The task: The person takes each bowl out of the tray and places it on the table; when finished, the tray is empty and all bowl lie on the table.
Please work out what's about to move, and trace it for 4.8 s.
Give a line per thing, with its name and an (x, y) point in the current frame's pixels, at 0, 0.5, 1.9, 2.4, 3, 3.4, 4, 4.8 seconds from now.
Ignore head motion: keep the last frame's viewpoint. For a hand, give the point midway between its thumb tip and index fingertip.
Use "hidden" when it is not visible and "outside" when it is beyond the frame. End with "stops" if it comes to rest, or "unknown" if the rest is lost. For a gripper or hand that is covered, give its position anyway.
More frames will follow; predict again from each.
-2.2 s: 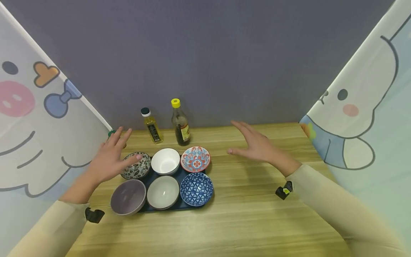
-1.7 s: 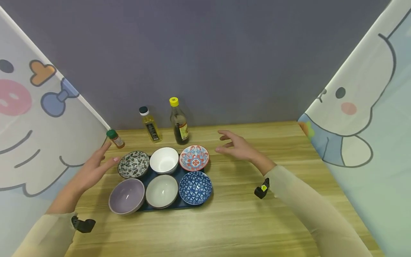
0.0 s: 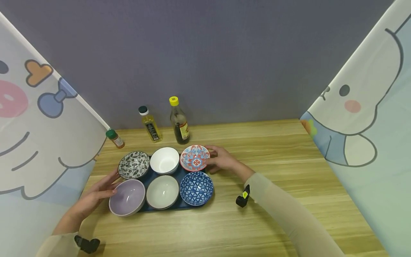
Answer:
red and light-blue floral bowl: (195, 158) (196, 158) (208, 148) (224, 149) (230, 153) (231, 153) (229, 154) (228, 156)
white bowl with thin dark rim: (165, 161) (165, 161) (170, 161) (175, 160) (181, 160) stops
black and white leaf-patterned bowl: (134, 165) (134, 165) (140, 164) (145, 164) (151, 163) stops
left hand: (112, 182) (111, 181) (115, 180) (118, 182) (121, 185) (122, 185) (124, 177) (124, 171)
right hand: (203, 156) (204, 156) (218, 146) (236, 148) (242, 152) (243, 152) (243, 154) (214, 144)

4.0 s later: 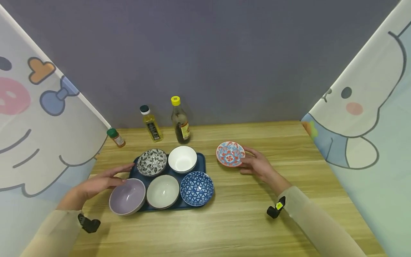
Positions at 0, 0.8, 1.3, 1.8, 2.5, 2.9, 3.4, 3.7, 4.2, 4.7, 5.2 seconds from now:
white bowl with thin dark rim: (182, 160) (182, 160) (182, 160) (182, 159) (182, 159) (183, 160) (183, 155) (188, 149) (212, 142) (244, 141) (264, 145)
right hand: (243, 155) (215, 144) (190, 147) (189, 153) (192, 156) (192, 156) (192, 151) (199, 146) (225, 139) (258, 139) (279, 146)

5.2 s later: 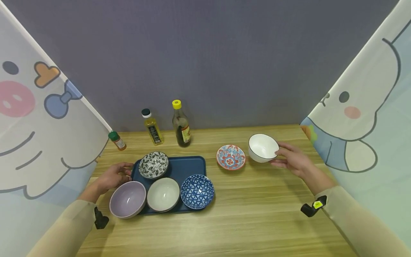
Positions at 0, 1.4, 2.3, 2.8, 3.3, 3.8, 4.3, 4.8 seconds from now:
right hand: (278, 149) (276, 158) (260, 140) (209, 142) (173, 152) (163, 158) (163, 161) (162, 162)

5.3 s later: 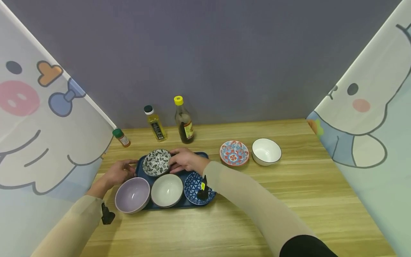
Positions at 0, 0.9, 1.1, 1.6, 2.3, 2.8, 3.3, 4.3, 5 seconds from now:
black and white leaf-patterned bowl: (157, 163) (166, 155) (171, 151) (193, 144) (233, 140) (260, 136) (288, 136) (304, 150) (299, 152)
right hand: (165, 160) (175, 150) (182, 145) (206, 139) (249, 137) (277, 135) (309, 137) (321, 155) (314, 158)

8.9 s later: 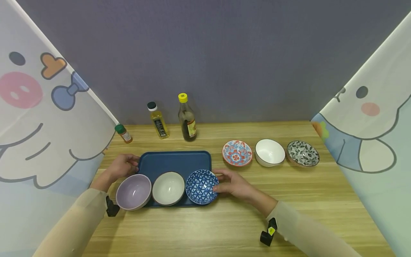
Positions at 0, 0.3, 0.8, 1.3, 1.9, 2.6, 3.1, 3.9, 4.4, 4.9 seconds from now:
dark blue geometric-patterned bowl: (202, 186) (202, 186) (203, 187) (203, 187) (205, 180) (225, 175) (237, 181) (241, 186) stops
right hand: (212, 183) (211, 185) (211, 186) (211, 184) (217, 177) (239, 174) (250, 180) (254, 186) (254, 186) (257, 185)

